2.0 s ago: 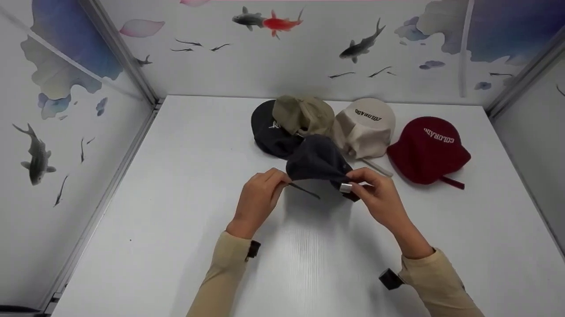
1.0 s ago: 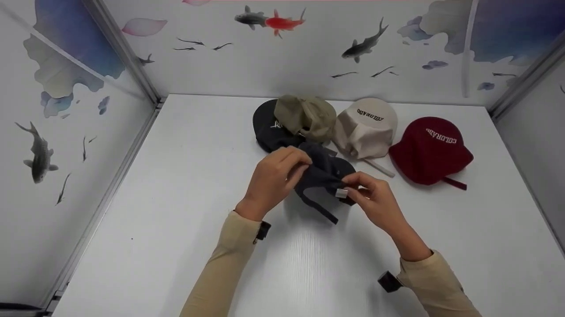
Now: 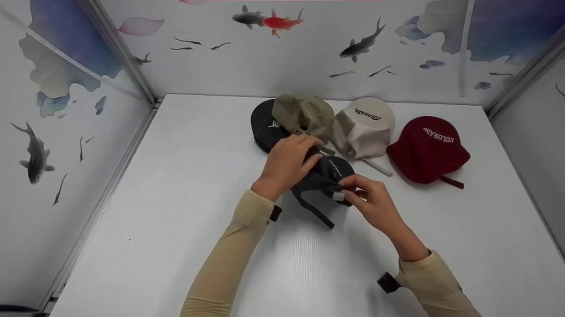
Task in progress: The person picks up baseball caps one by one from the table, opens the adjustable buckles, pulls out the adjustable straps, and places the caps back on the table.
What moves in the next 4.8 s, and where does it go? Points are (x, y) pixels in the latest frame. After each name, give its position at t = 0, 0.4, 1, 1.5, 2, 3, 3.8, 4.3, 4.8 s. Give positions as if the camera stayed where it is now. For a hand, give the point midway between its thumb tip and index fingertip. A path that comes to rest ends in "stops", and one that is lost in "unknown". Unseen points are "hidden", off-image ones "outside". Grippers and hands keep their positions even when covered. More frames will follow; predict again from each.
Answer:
dark navy baseball cap: (320, 173) (322, 178) (319, 179) (305, 200) (290, 205) (263, 185) (239, 163) (229, 158) (223, 158)
left hand: (325, 151) (317, 158) (311, 173) (309, 171) (299, 173) (269, 153) (241, 134) (230, 129) (222, 130)
right hand: (345, 191) (347, 191) (355, 188) (354, 190) (361, 186) (380, 169) (395, 159) (405, 154) (417, 149)

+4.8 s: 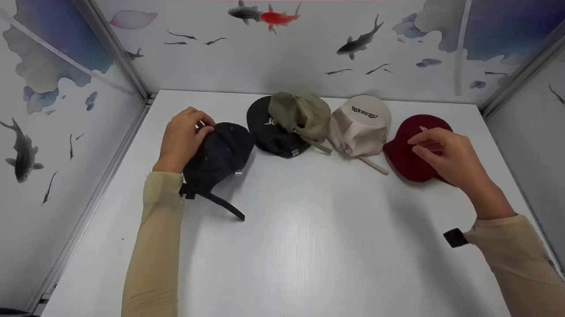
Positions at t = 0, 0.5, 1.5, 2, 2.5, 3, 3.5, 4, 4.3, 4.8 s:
left hand: (218, 128) (216, 132) (218, 139) (217, 141) (221, 143) (225, 141) (235, 139) (241, 145) stops
right hand: (415, 148) (421, 147) (429, 148) (433, 145) (433, 142) (435, 140) (437, 140) (428, 151) (426, 159) (431, 154)

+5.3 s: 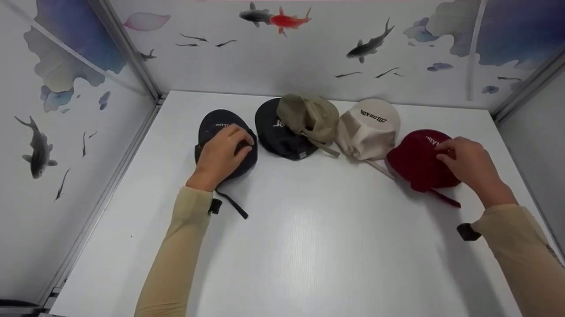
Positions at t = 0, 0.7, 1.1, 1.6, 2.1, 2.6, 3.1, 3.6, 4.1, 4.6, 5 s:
burgundy Colorado baseball cap: (426, 160) (416, 170) (406, 176) (391, 180) (375, 183) (365, 184) (363, 183) (362, 183) (362, 180) (358, 176) (351, 175)
left hand: (256, 147) (270, 150) (294, 156) (315, 164) (333, 178) (341, 187) (339, 191) (336, 187) (334, 180) (331, 168) (328, 166)
right hand: (439, 155) (430, 155) (421, 159) (406, 162) (386, 163) (376, 164) (373, 165) (370, 164) (371, 156) (366, 160) (357, 179)

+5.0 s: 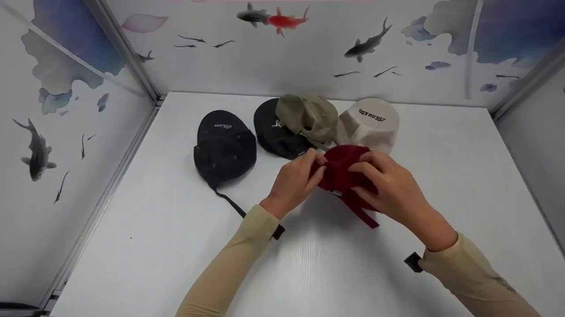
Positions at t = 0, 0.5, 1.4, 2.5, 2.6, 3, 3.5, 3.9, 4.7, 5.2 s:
burgundy Colorado baseball cap: (350, 174) (344, 169) (341, 169) (335, 163) (334, 163) (330, 161) (322, 159) stops
left hand: (327, 166) (330, 163) (332, 167) (332, 164) (332, 165) (326, 172) (327, 175) stops
right hand: (356, 178) (361, 166) (362, 156) (359, 170) (357, 170) (355, 168) (346, 169) (340, 172) stops

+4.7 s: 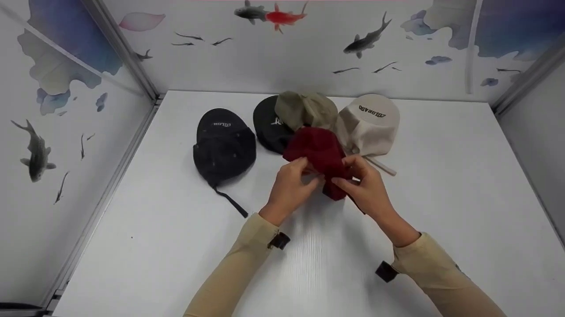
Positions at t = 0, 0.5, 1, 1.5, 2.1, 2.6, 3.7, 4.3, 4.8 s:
right hand: (339, 175) (340, 172) (341, 174) (342, 175) (344, 174) (345, 176) (344, 176) (346, 182) (352, 183)

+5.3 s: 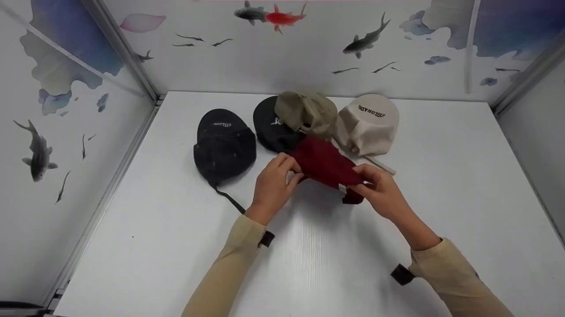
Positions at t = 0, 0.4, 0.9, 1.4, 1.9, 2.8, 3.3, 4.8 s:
burgundy Colorado baseball cap: (325, 165) (327, 165) (327, 165) (328, 166) (331, 170) (338, 179) (341, 182) (390, 188)
left hand: (304, 175) (299, 172) (303, 168) (315, 171) (316, 175) (323, 178) (328, 184) (322, 192)
right hand: (352, 181) (355, 180) (355, 180) (356, 180) (353, 183) (352, 162) (344, 166) (414, 181)

